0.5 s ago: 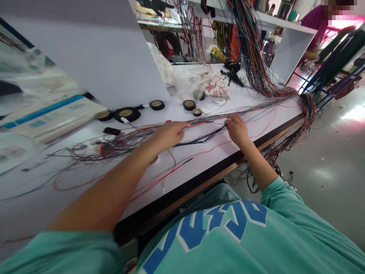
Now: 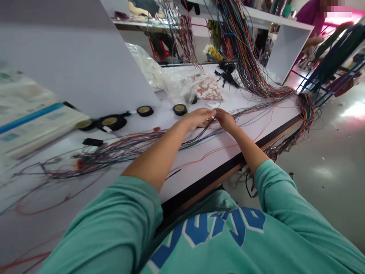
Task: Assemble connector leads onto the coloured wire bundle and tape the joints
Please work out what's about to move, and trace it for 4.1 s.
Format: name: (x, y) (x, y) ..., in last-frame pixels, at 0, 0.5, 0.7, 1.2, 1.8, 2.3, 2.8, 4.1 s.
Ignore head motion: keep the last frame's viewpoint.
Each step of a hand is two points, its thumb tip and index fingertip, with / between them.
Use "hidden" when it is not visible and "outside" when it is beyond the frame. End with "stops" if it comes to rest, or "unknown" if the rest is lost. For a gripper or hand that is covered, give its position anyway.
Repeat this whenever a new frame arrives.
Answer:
multicoloured wire bundle: (200, 126) (203, 124) (203, 123) (204, 122) (211, 119) (207, 120) (202, 121) hidden
black wire lead: (205, 128) (194, 105) (195, 104) hidden hidden hidden hidden (223, 158)
left hand: (215, 117)/(215, 116) (201, 106)/(205, 107) (201, 106)/(205, 107) (203, 116)/(201, 108) (214, 125)/(213, 122) (207, 112)/(206, 108) (211, 118)/(210, 121) unknown
right hand: (214, 117)/(209, 118) (231, 113)/(234, 114) (230, 114)/(232, 113) (221, 114)/(221, 110) (221, 123)/(214, 107) (235, 116)/(230, 111) (218, 111)/(221, 112) (248, 138)/(248, 138)

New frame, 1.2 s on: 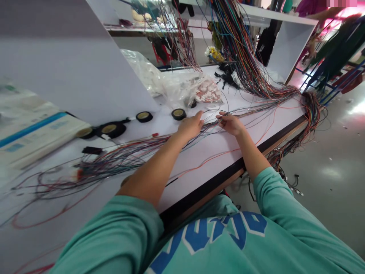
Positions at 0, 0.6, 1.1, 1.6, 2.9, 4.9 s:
multicoloured wire bundle: (202, 126) (210, 123) (205, 124) (200, 125) hidden (195, 132)
black wire lead: hidden hidden hidden hidden (223, 164) (203, 154)
left hand: (201, 120)/(200, 111) (214, 129)/(212, 125) (205, 115)/(204, 111) (210, 122)/(209, 125) unknown
right hand: (220, 117)/(220, 113) (221, 127)/(213, 110) (235, 119)/(230, 114) (217, 114)/(219, 115) (249, 143)/(248, 142) (250, 119)/(249, 116)

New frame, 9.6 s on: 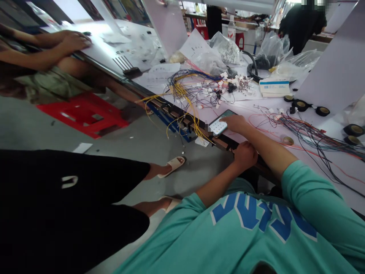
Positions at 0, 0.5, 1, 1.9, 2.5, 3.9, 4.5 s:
red wire lead: (314, 153) (314, 153) (314, 153) (314, 153) (314, 153) (314, 153) (321, 152)
black wire lead: (336, 178) (336, 178) (336, 178) (336, 178) (336, 178) outside outside
left hand: (254, 151)/(254, 151) (255, 151)/(254, 151) (254, 152)/(254, 152) (254, 153)/(255, 153) (252, 151)/(256, 150) (291, 144)/(295, 130) (311, 154)/(318, 154)

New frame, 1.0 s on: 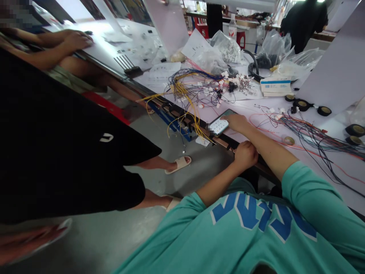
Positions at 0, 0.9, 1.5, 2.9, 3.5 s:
black wire lead: (338, 179) (338, 179) (338, 179) outside outside
left hand: (255, 151)/(255, 152) (254, 152)/(255, 153) (252, 151)/(257, 149) (292, 144)/(296, 129) (312, 154)/(319, 154)

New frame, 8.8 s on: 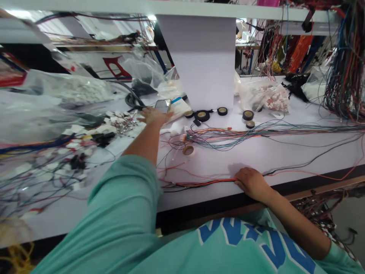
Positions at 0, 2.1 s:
black wire lead: (251, 177) (259, 176)
smartphone: (162, 107) (164, 114)
right hand: (234, 182)/(237, 182) (250, 142)/(249, 134)

